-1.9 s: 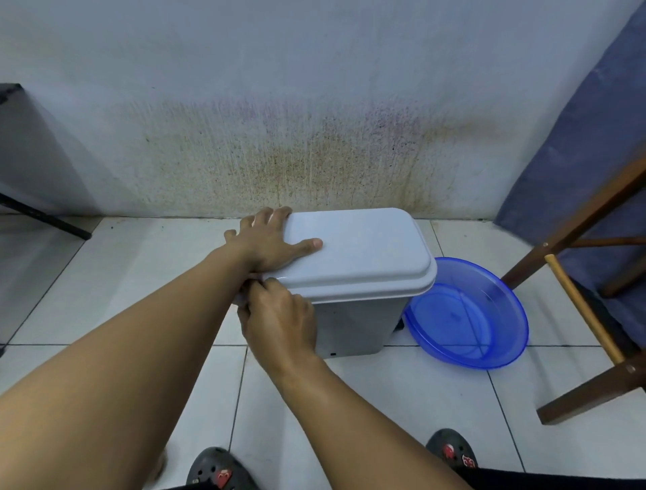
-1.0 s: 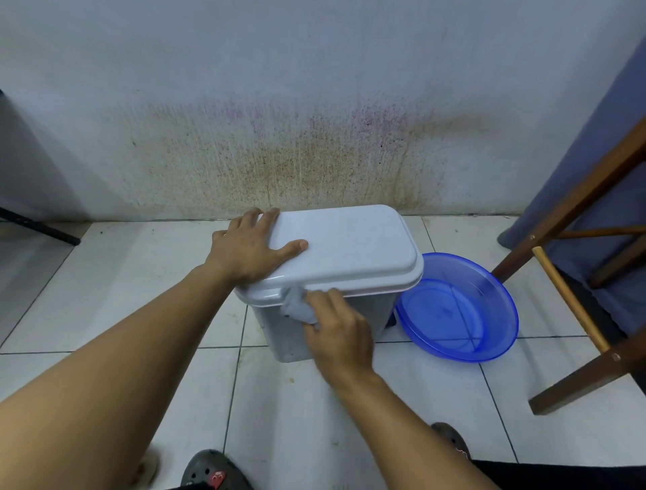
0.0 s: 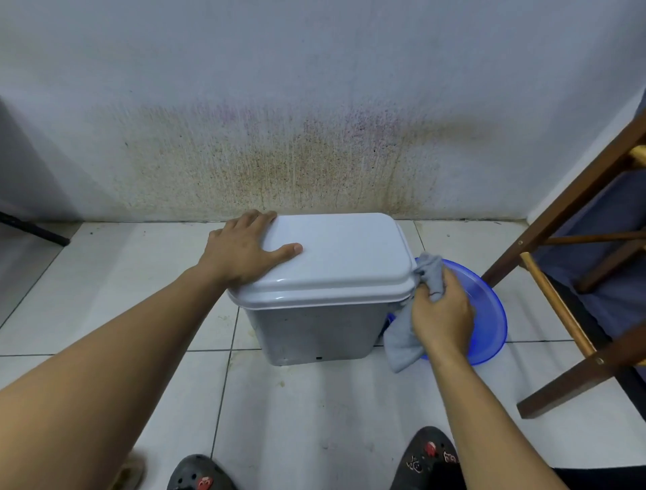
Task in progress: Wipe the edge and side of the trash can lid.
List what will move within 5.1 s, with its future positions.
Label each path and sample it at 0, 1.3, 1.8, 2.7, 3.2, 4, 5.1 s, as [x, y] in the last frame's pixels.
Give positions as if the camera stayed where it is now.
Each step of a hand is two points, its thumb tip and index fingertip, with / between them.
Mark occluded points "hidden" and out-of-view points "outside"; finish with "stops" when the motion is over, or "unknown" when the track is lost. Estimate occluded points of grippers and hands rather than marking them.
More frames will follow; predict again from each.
gray trash can with white lid: [322, 288] [324, 284] [323, 286] [312, 282] [304, 286] stops
gray cleaning cloth: [415, 308] [415, 312] [340, 332] [338, 346] [352, 326] [344, 396] [350, 319]
left hand: [298, 244]/[273, 213] [298, 241]/[273, 212] [298, 242]/[273, 212] [276, 236]/[251, 235] [281, 264]/[260, 271] [280, 262]/[261, 276] [273, 264]/[271, 270]
right hand: [428, 282]/[429, 274] [430, 333]/[422, 276] [359, 354]/[344, 293] [342, 337]/[344, 282] [360, 340]/[353, 276] [355, 367]/[312, 349] [358, 308]/[365, 283]

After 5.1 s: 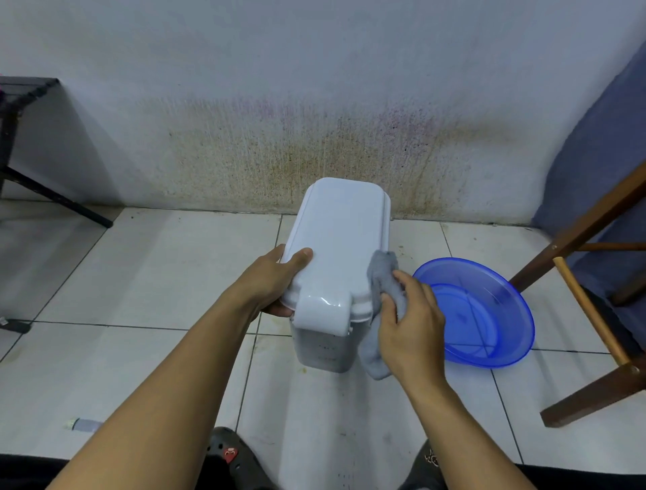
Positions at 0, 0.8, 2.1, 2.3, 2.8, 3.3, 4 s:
gray cleaning cloth: [381, 306] [333, 215] [402, 252] [354, 215] [350, 226] [404, 258] [304, 287]
left hand: [310, 249]/[305, 256] [302, 244]/[306, 251] [278, 249]/[251, 247] [292, 261]/[276, 259] [278, 240]/[279, 235] [265, 224]/[269, 233] [264, 220]/[265, 231]
right hand: [389, 296]/[397, 273] [339, 232]/[332, 218] [414, 249]/[407, 224] [370, 229]/[351, 194] [374, 249]/[352, 224] [409, 291]/[399, 253] [281, 304]/[277, 291]

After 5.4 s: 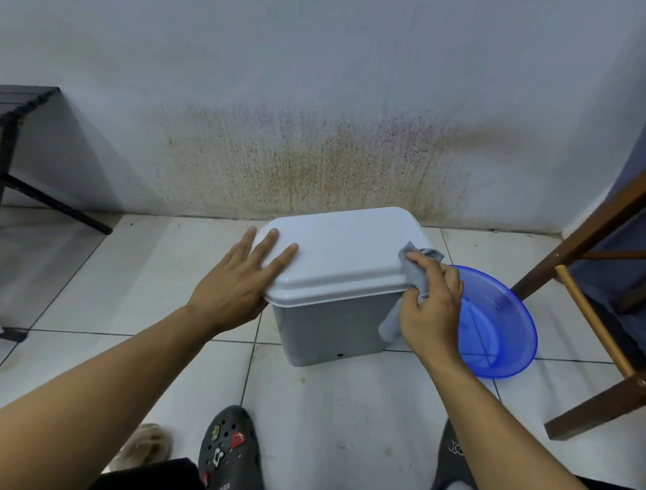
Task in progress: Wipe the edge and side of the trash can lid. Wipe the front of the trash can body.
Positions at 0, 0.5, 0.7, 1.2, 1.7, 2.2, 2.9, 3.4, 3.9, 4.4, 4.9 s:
gray trash can with white lid: [345, 286] [347, 274] [344, 271] [345, 268] [339, 269] [338, 268] [346, 268] [346, 266] [345, 264] [342, 265] [340, 262]
gray cleaning cloth: [412, 283] [402, 271] [388, 259] [383, 254] [379, 245] [318, 233] [315, 247] [286, 263] [289, 327] [351, 346] [300, 344]
left hand: [269, 294]/[289, 243] [275, 233]/[294, 199] [281, 221]/[294, 191] [276, 210]/[297, 186] [271, 210]/[292, 186] [269, 214]/[288, 188] [278, 213]/[297, 187] [277, 209]/[296, 186] [274, 212]/[296, 189] [271, 210]/[292, 187] [268, 212]/[287, 188]
right hand: [417, 293]/[411, 254] [410, 265]/[423, 247] [396, 248]/[409, 229] [387, 251]/[398, 230] [383, 241]/[391, 219] [330, 245]/[320, 219] [332, 265]/[317, 243] [310, 279]/[291, 261] [309, 349]/[292, 334] [380, 362]/[355, 345] [316, 365]/[302, 351]

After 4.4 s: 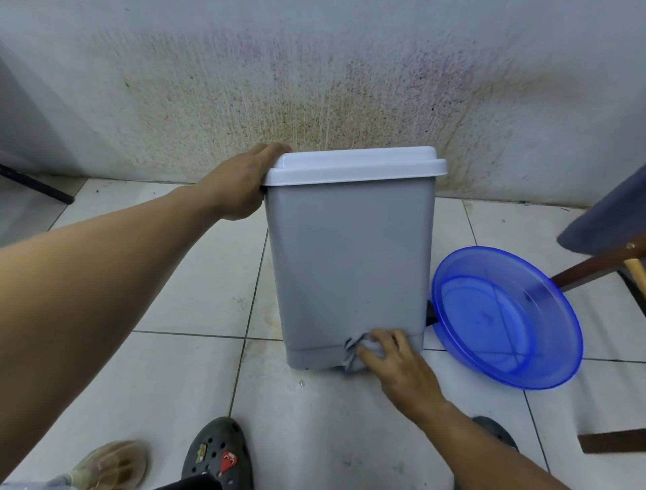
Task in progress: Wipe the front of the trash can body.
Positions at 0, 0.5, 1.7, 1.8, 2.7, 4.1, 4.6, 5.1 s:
gray cleaning cloth: [360, 353] [298, 352] [336, 320] [382, 303] [424, 249] [342, 236] [403, 230] [393, 345]
left hand: [259, 183]/[287, 151] [254, 186]/[279, 152] [253, 193]/[281, 158] [254, 193]/[280, 158] [257, 191]/[285, 154] [260, 190]/[288, 156] [257, 195]/[300, 165] [259, 194]/[303, 166]
right hand: [395, 372]/[365, 352] [318, 378]/[300, 362] [343, 322]/[332, 305] [394, 305]/[385, 283] [432, 245]/[445, 218] [354, 246]/[350, 206] [442, 213]/[446, 194] [433, 336]/[429, 328]

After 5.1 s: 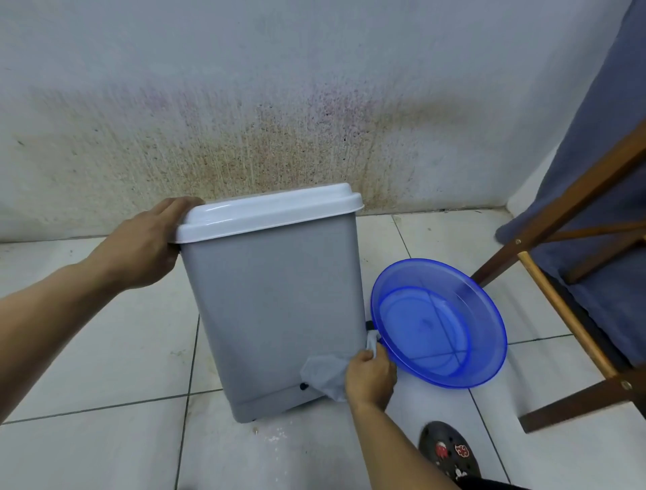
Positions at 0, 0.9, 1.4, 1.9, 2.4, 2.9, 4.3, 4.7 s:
gray cleaning cloth: [338, 370] [301, 273] [200, 298] [233, 406] [329, 388] [287, 394] [314, 265] [215, 291]
left hand: [173, 244]/[212, 212] [175, 241]/[205, 202] [177, 240]/[200, 202] stops
right hand: [373, 353]/[370, 345] [308, 249]/[325, 219] [227, 320]/[186, 293] [263, 416]/[246, 418] [369, 406]/[328, 396] [317, 439]/[275, 402] [325, 251]/[339, 231] [216, 297]/[205, 265]

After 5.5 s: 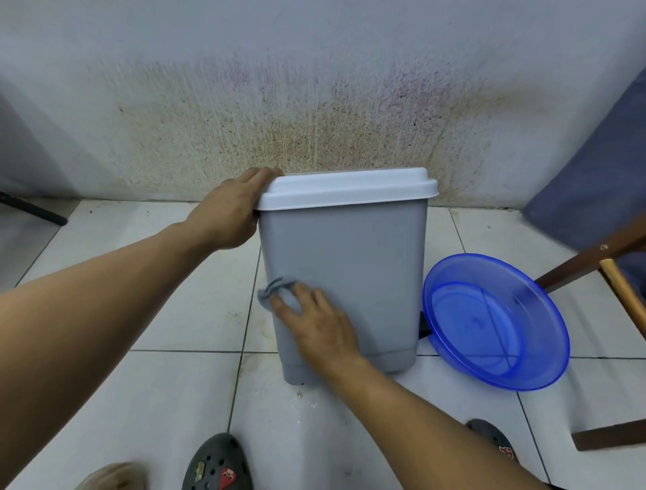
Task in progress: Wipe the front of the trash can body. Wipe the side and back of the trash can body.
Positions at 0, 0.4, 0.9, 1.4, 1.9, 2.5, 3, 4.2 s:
gray trash can with white lid: [345, 273] [343, 270] [342, 271] [344, 277] [343, 276] [363, 289] [376, 290] [368, 277]
gray cleaning cloth: [280, 296] [289, 370] [399, 362] [410, 287] [395, 299] [433, 331] [449, 308] [409, 224]
left hand: [251, 207]/[278, 172] [247, 209]/[277, 173] [249, 210]/[279, 173] [251, 212]/[281, 177] [269, 311]/[294, 263] [250, 304]/[291, 242] [306, 303]/[351, 263] [311, 175]/[347, 137]
right hand: [301, 324]/[277, 297] [314, 385]/[294, 378] [409, 367]/[404, 350] [425, 276]/[434, 254] [415, 276]/[427, 257] [443, 301]/[439, 279] [449, 279]/[441, 252] [413, 230]/[411, 180]

